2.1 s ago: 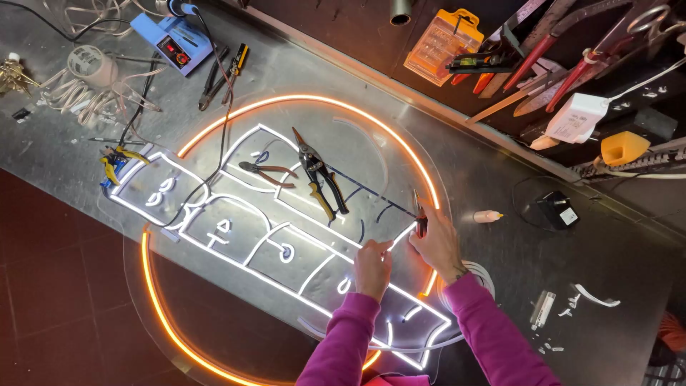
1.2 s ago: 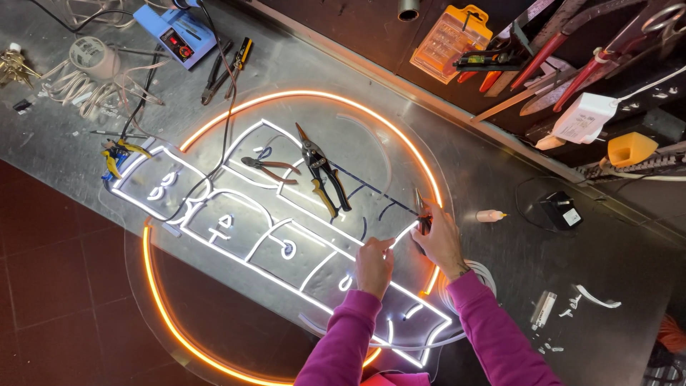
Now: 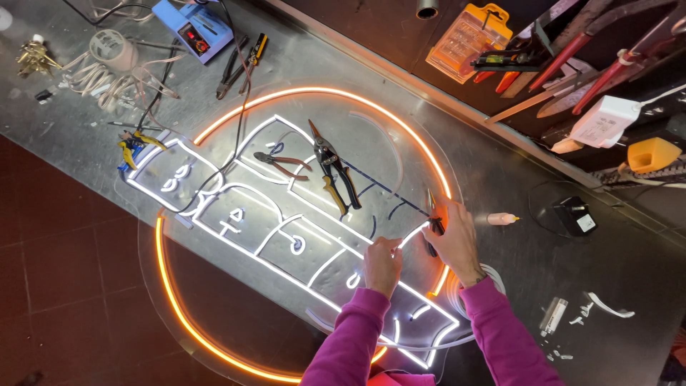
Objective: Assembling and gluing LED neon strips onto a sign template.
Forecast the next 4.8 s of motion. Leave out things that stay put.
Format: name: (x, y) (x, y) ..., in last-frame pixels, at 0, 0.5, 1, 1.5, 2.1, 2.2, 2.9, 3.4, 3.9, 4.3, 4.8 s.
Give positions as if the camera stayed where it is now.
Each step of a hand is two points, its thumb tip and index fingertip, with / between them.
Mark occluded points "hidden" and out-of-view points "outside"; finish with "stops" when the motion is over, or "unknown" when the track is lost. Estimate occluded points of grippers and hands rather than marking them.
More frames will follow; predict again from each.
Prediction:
red-handled diagonal cutters: (281, 164) (274, 166) (267, 165) (413, 240) stops
left hand: (398, 250)/(399, 239) (388, 248)/(389, 245) (385, 248)/(387, 246) (394, 250)/(395, 246) (398, 250)/(398, 245) (399, 251)/(399, 244) (400, 250)/(398, 243) (399, 254)/(398, 243) (385, 261)/(388, 246) stops
right hand: (422, 231)/(440, 200) (287, 177)/(285, 169) (274, 177)/(272, 166) (407, 255)/(417, 237) (405, 255)/(410, 238) stops

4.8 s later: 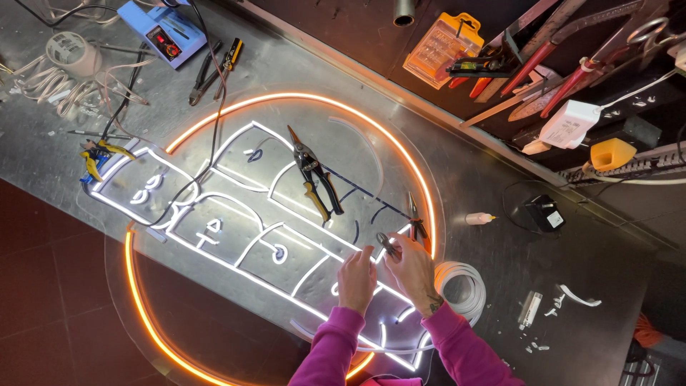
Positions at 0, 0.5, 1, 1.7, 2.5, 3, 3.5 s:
left hand: (369, 265)/(372, 249) (367, 267)/(380, 256) (364, 265)/(377, 254) (360, 269)/(363, 249) (280, 356)/(272, 343) (264, 354)/(259, 342) (223, 185)/(217, 174)
right hand: (386, 257)/(390, 238) (386, 260)/(390, 239) (412, 245)/(417, 232) (426, 248)/(431, 236) (414, 258)/(417, 245) (369, 297)/(369, 283) (344, 332)/(348, 320)

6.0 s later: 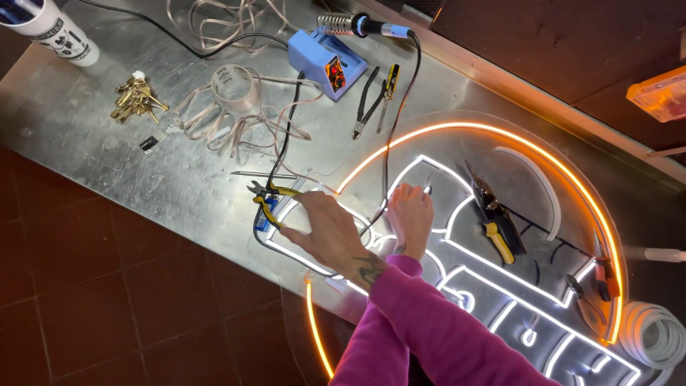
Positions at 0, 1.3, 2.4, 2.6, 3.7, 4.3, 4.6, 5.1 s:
small yellow-handled cutters: (272, 200) (311, 228) (303, 231) stops
black-handled cutting pliers: (367, 107) (367, 107) (404, 155) (445, 176) (458, 191) (434, 181) (430, 175) (424, 176)
left hand: (413, 198)/(412, 199) (431, 199)/(429, 205) (432, 203)/(426, 209) (431, 201)/(428, 209) (428, 200)/(428, 207) (431, 208)/(427, 210) stops
right hand: (405, 363)/(406, 317) (315, 247)/(325, 217) (391, 150)/(386, 131) (434, 164)/(438, 152) (449, 152)/(451, 157) (448, 193)/(443, 182) (440, 196)/(443, 180) (436, 199)/(439, 185)

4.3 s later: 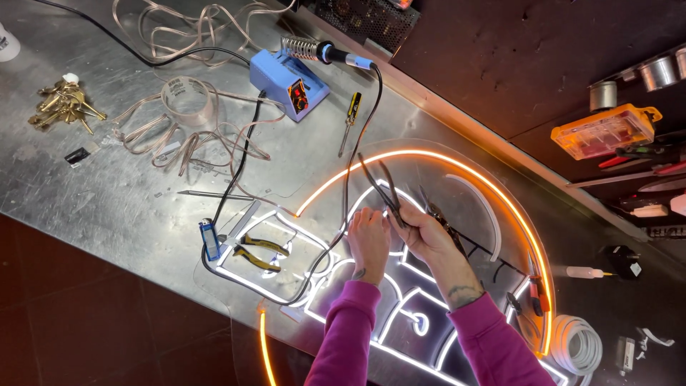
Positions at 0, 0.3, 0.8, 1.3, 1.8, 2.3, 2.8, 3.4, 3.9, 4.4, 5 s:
right hand: (402, 210)/(397, 199) (393, 212)/(396, 196) (390, 215)/(392, 201) (388, 221)/(393, 203) (394, 217)/(394, 204) (394, 211)/(398, 204) (390, 211)/(394, 208) (395, 212)/(395, 207) (407, 232)/(407, 220) (389, 221)/(397, 213) (390, 222)/(396, 215)

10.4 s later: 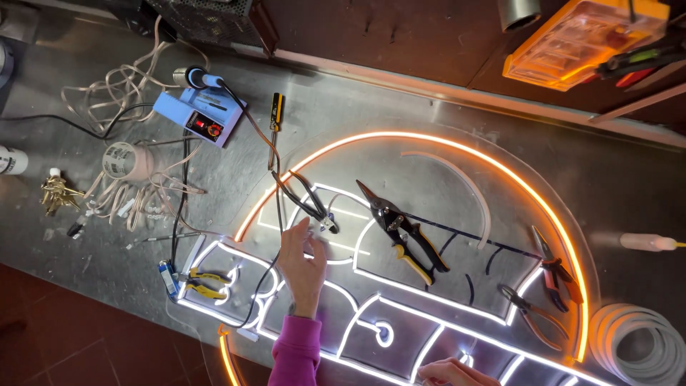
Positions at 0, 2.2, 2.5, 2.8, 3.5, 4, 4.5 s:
left hand: (311, 240)/(310, 220) outside outside/(514, 381) (501, 350)/(498, 339) (492, 338)/(498, 327) (494, 340)/(499, 329) (493, 341)/(500, 336)
right hand: outside/(418, 377) outside outside (524, 356)/(525, 343) (508, 345)/(511, 335) (511, 346)/(513, 339) (516, 347)/(515, 339)

